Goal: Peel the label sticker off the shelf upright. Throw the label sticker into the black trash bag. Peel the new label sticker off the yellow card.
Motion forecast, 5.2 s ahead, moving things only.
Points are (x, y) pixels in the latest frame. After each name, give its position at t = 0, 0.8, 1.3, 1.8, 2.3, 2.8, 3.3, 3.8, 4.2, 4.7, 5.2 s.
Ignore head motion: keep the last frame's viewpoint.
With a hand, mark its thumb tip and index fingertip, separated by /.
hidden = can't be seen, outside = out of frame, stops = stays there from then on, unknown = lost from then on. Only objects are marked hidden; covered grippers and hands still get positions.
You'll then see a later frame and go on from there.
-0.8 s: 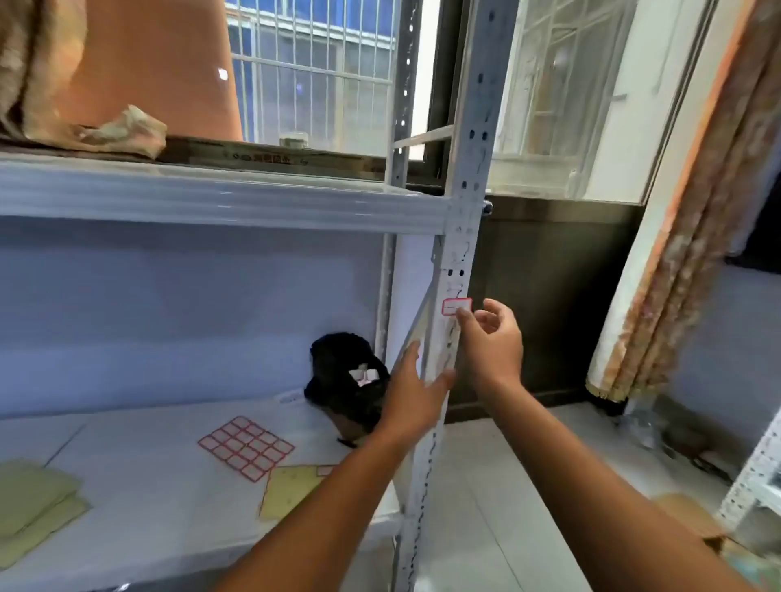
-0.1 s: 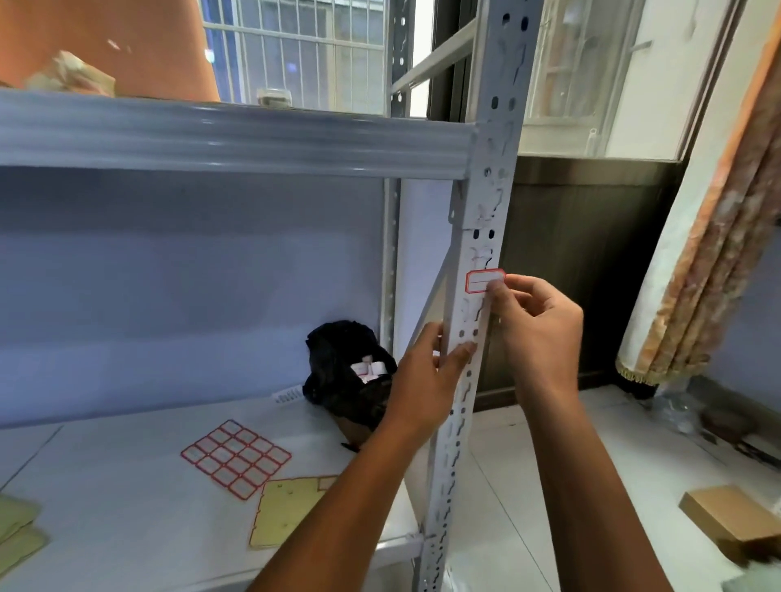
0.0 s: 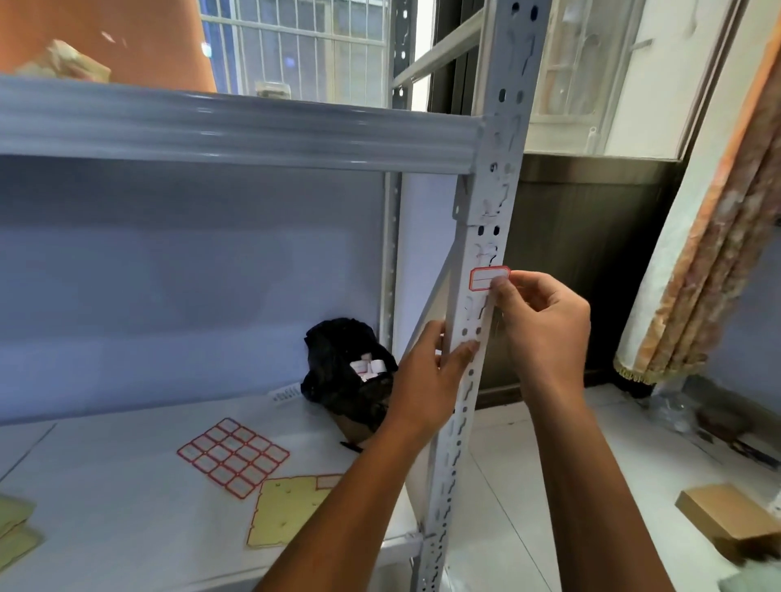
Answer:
red-bordered white label sticker: (488, 278) (483, 279) (433, 296) (338, 392) (366, 368) hidden hidden hidden hidden hidden hidden
red-bordered white label sticker: hidden hidden hidden hidden hidden (342, 476) (342, 476) (336, 459) (323, 379) (322, 372) (313, 374)
yellow sticker backing card: (293, 510) (293, 510) (293, 510) (293, 510) (293, 510) (293, 510) (293, 510) (313, 500) (302, 449) (342, 462) (349, 469)
left hand: (474, 336)/(462, 323) (476, 339)/(463, 327) (463, 370)/(455, 322) (335, 472)/(356, 453) (342, 448)/(361, 440) (327, 436)/(342, 429) (310, 497)/(301, 478) (313, 495)/(303, 467) (315, 400)/(313, 374) (326, 381)/(336, 374) (324, 381)/(335, 374)
right hand: (501, 275)/(500, 276) (494, 285)/(499, 278) (457, 300)/(461, 295) (349, 395)/(345, 400) (371, 362)/(368, 363) (354, 379)/(350, 373) (335, 499)/(359, 465) (347, 478)/(343, 464) (324, 397)/(311, 389) (338, 374)/(322, 383) (336, 382)/(319, 389)

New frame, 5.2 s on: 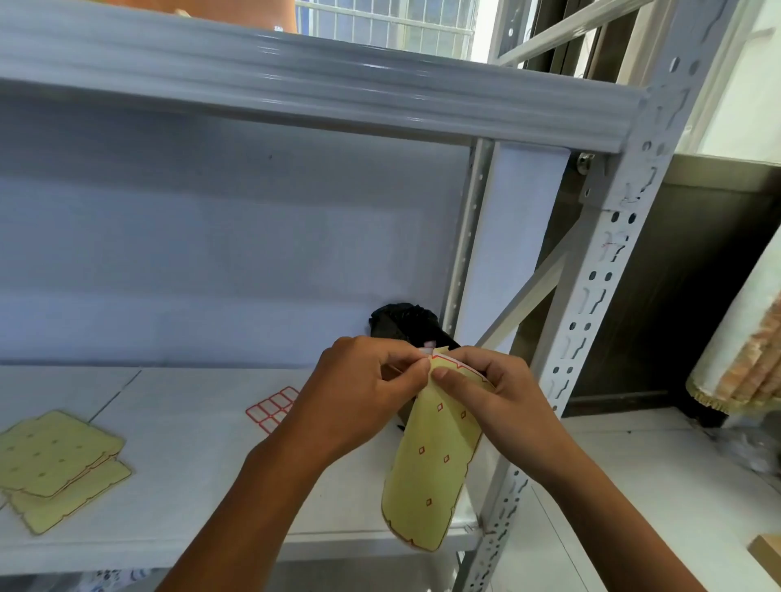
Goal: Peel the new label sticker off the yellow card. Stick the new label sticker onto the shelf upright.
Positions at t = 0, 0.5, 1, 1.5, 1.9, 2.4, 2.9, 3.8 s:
red-bordered white label sticker: (430, 349) (412, 341) (386, 329) (394, 329) (445, 315) (625, 266) (635, 269) (630, 264)
yellow sticker backing card: (431, 452) (413, 430) (383, 442) (377, 487) stops
left hand: (433, 358)/(438, 353) (404, 331)/(408, 343) (371, 319)/(378, 321) (380, 324)/(390, 328) (436, 348)/(445, 307) (536, 332)/(538, 309) (619, 271)/(579, 245) (618, 259)/(579, 242)
right hand: (440, 361)/(423, 366) (453, 352)/(437, 355) (444, 411)/(431, 411) (423, 453)/(436, 448) (455, 305)/(442, 314) (626, 266)/(627, 259) (632, 266)/(631, 258) (624, 258)/(650, 258)

